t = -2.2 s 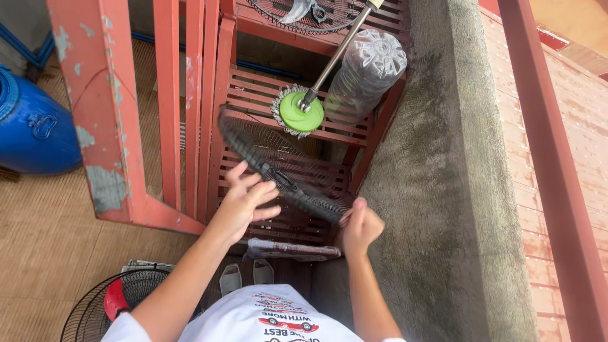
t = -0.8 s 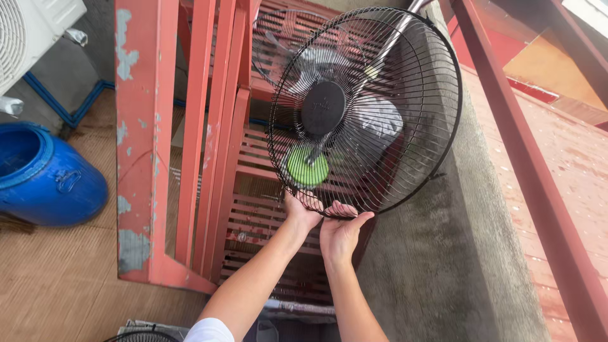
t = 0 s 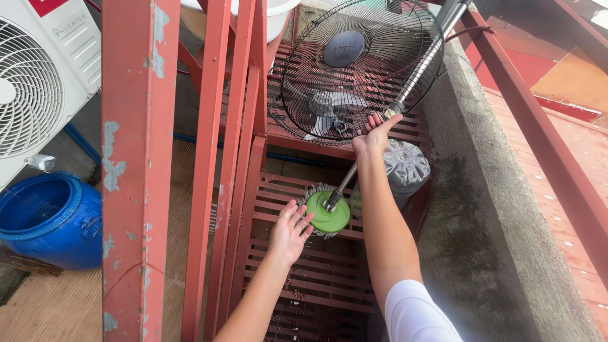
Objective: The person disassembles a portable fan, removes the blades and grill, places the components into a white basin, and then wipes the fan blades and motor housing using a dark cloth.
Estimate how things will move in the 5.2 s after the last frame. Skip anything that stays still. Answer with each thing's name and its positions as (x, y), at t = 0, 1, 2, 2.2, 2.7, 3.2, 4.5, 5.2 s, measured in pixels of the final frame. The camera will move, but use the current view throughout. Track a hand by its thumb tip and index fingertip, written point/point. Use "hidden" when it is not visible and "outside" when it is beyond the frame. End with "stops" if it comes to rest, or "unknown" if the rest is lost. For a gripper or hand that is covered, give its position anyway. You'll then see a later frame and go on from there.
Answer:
black front fan grille with round center badge: (357, 66) (327, 91) (322, 102) (322, 102) (322, 102) (322, 102) (322, 87) (322, 91)
left hand: (292, 208)/(294, 202) (287, 226)/(289, 222) (285, 225)/(288, 221) (280, 228)/(282, 223) (275, 290)/(274, 289) (289, 281)/(286, 271) (310, 130)/(299, 132) (302, 132)/(301, 135)
right hand: (401, 115)/(374, 114) (382, 106)/(371, 108) (321, 143)/(319, 121) (324, 143)/(326, 117) (310, 221)/(313, 217) (319, 257)/(317, 247) (351, 92)/(349, 85) (348, 100)/(347, 96)

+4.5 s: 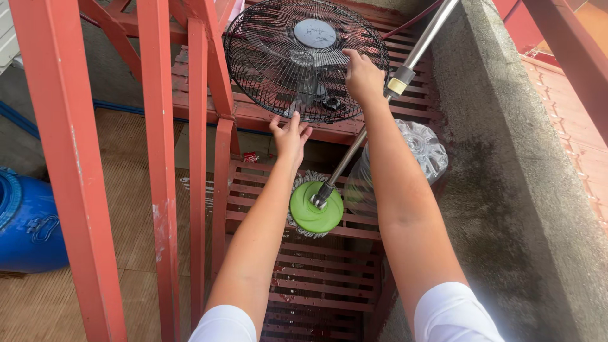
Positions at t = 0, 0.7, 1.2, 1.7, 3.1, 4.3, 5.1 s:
left hand: (295, 114)/(282, 115) (286, 115)/(286, 118) (285, 115)/(284, 119) (281, 116)/(281, 112) (287, 100)/(272, 99) (281, 326)/(277, 321) outside
right hand: (348, 62)/(345, 51) (344, 72)/(343, 67) (344, 72)/(347, 70) (364, 81)/(356, 83) (351, 83)/(353, 84) (300, 296)/(292, 298) outside

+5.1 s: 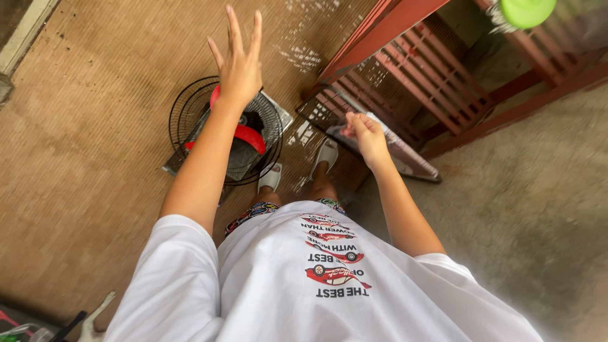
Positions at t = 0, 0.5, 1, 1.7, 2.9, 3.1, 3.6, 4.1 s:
black rear fan grille with open center: (228, 131) (228, 131) (228, 131) (245, 157) (250, 159) (251, 161) (270, 132) (318, 148)
red three-blade fan propeller: (231, 128) (231, 128) (231, 128) (244, 162) (246, 165) (247, 165) (266, 139) (311, 149)
black plastic locking ring: (233, 135) (233, 135) (233, 135) (242, 149) (245, 150) (245, 149) (270, 115) (330, 129)
gray round blade cap: (251, 138) (251, 138) (251, 138) (257, 152) (259, 154) (259, 152) (289, 126) (346, 153)
left hand: (258, 65)/(257, 24) (230, 125)/(226, 114) (249, 190)/(240, 181) (250, 207)/(229, 208) (234, 211)/(227, 214) (226, 213)/(226, 214) (207, 178)/(220, 172) (235, 170)/(251, 167)
right hand: (351, 115)/(348, 125) (299, 155)/(305, 143) (286, 167)/(296, 151) (293, 167)/(292, 154) (295, 167)/(298, 162) (300, 166)/(302, 162) (335, 161)/(344, 151) (375, 170)/(382, 156)

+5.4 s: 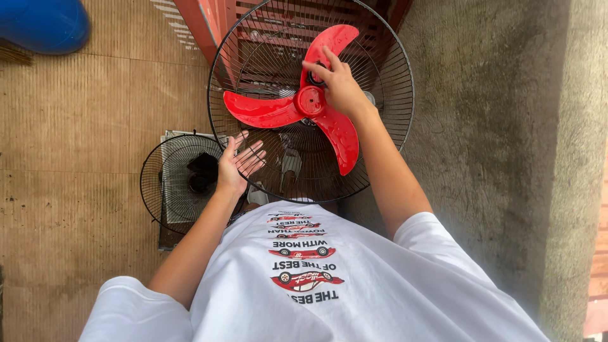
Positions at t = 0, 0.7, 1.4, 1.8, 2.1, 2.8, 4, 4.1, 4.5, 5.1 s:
black rear fan grille with open center: (310, 103) (308, 80) (305, 80) (320, 84) (314, 77) (319, 71) (311, 61) stops
red three-blade fan propeller: (310, 101) (310, 77) (336, 65) (336, 57) (343, 58) (349, 58) (313, 68) (313, 68) (320, 46) (316, 51)
black plastic locking ring: (317, 74) (294, 133) (286, 127) (296, 132) (293, 125) (291, 113) (285, 102) (283, 103) (284, 102) (284, 96)
gray round blade cap: (369, 99) (361, 72) (361, 67) (371, 84) hidden hidden (356, 85) (351, 88) (352, 86) (355, 84)
left hand: (228, 137)/(245, 133) (234, 127)/(250, 121) (230, 126)/(245, 118) (239, 124)/(255, 118) (234, 117)/(251, 111) (235, 107)/(252, 102) (231, 103)/(247, 96) stops
right hand: (329, 92)/(308, 63) (294, 152)/(298, 138) (361, 87)/(365, 78) (355, 88)/(358, 73) (362, 91)/(366, 76) (362, 91)/(371, 78) (340, 80)/(352, 54) (327, 89)/(343, 59) (316, 72)/(328, 35) (287, 113)/(284, 80)

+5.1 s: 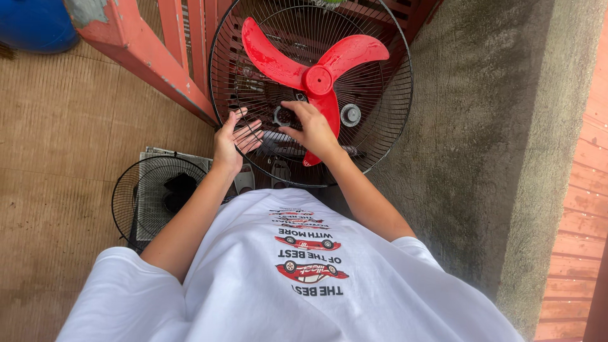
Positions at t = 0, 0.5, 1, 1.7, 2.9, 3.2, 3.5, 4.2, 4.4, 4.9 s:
black rear fan grille with open center: (310, 88) (309, 89) (304, 85) (307, 87) (307, 89) (305, 86) (310, 86) (321, 82) stops
black plastic locking ring: (283, 116) (283, 118) (278, 125) (279, 126) (276, 132) (273, 129) (270, 125) (282, 117) (280, 116) (293, 98)
gray round blade cap: (351, 115) (348, 117) (351, 111) (355, 100) (353, 107) (355, 105) (354, 115) (357, 121) (354, 122) (359, 120)
left hand: (229, 114)/(246, 111) (230, 112)/(246, 109) (226, 114)/(242, 110) (226, 111)/(242, 108) (230, 114)/(244, 110) (224, 109)/(240, 107) (227, 105)/(236, 98) (284, 128)/(291, 101) (282, 124)/(290, 109) (274, 102)/(274, 78)
right hand: (283, 132)/(284, 101) (286, 124)/(287, 112) (329, 105)/(328, 90) (351, 110)/(357, 101) (321, 122)/(333, 96) (375, 136)/(387, 113) (365, 161)/(378, 128) (368, 165)/(375, 138) (366, 168)/(373, 137) (373, 167)/(378, 136)

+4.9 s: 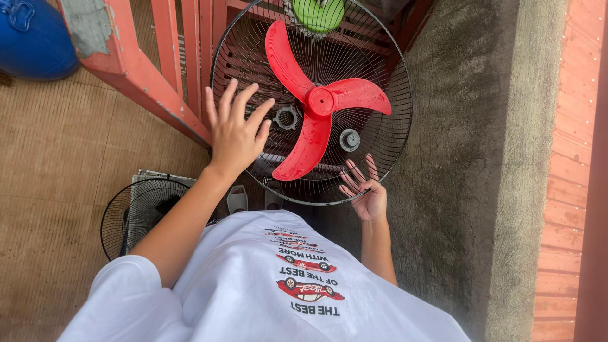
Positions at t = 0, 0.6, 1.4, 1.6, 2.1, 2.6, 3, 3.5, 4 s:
black rear fan grille with open center: (312, 102) (322, 91) (308, 90) (308, 92) (308, 91) (307, 89) (308, 88) (311, 91) (309, 93)
red three-blade fan propeller: (319, 101) (327, 89) (316, 81) (315, 88) (326, 81) (321, 87) (326, 85) (322, 87) (322, 90)
black plastic locking ring: (286, 118) (293, 106) (279, 105) (279, 103) hidden hidden hidden (291, 115) (298, 106)
gray round blade cap: (350, 140) (358, 130) (345, 130) (347, 129) (345, 130) (346, 126) (345, 126) (347, 126) (345, 131)
left hand: (268, 122)/(270, 100) (267, 126)/(233, 86) (318, 133)/(332, 105) (302, 146)/(317, 111) (312, 152)/(325, 124) (311, 150)/(322, 122) (325, 146)/(328, 123) (290, 132)/(299, 108) (307, 132)/(310, 113)
right hand: (363, 185)/(367, 155) (368, 175)/(376, 147) (363, 175)/(368, 144) (365, 174)/(370, 145) (364, 175)/(368, 145) (366, 172)/(368, 142) (364, 172)/(369, 141) (367, 173)/(371, 143) (364, 176)/(369, 147)

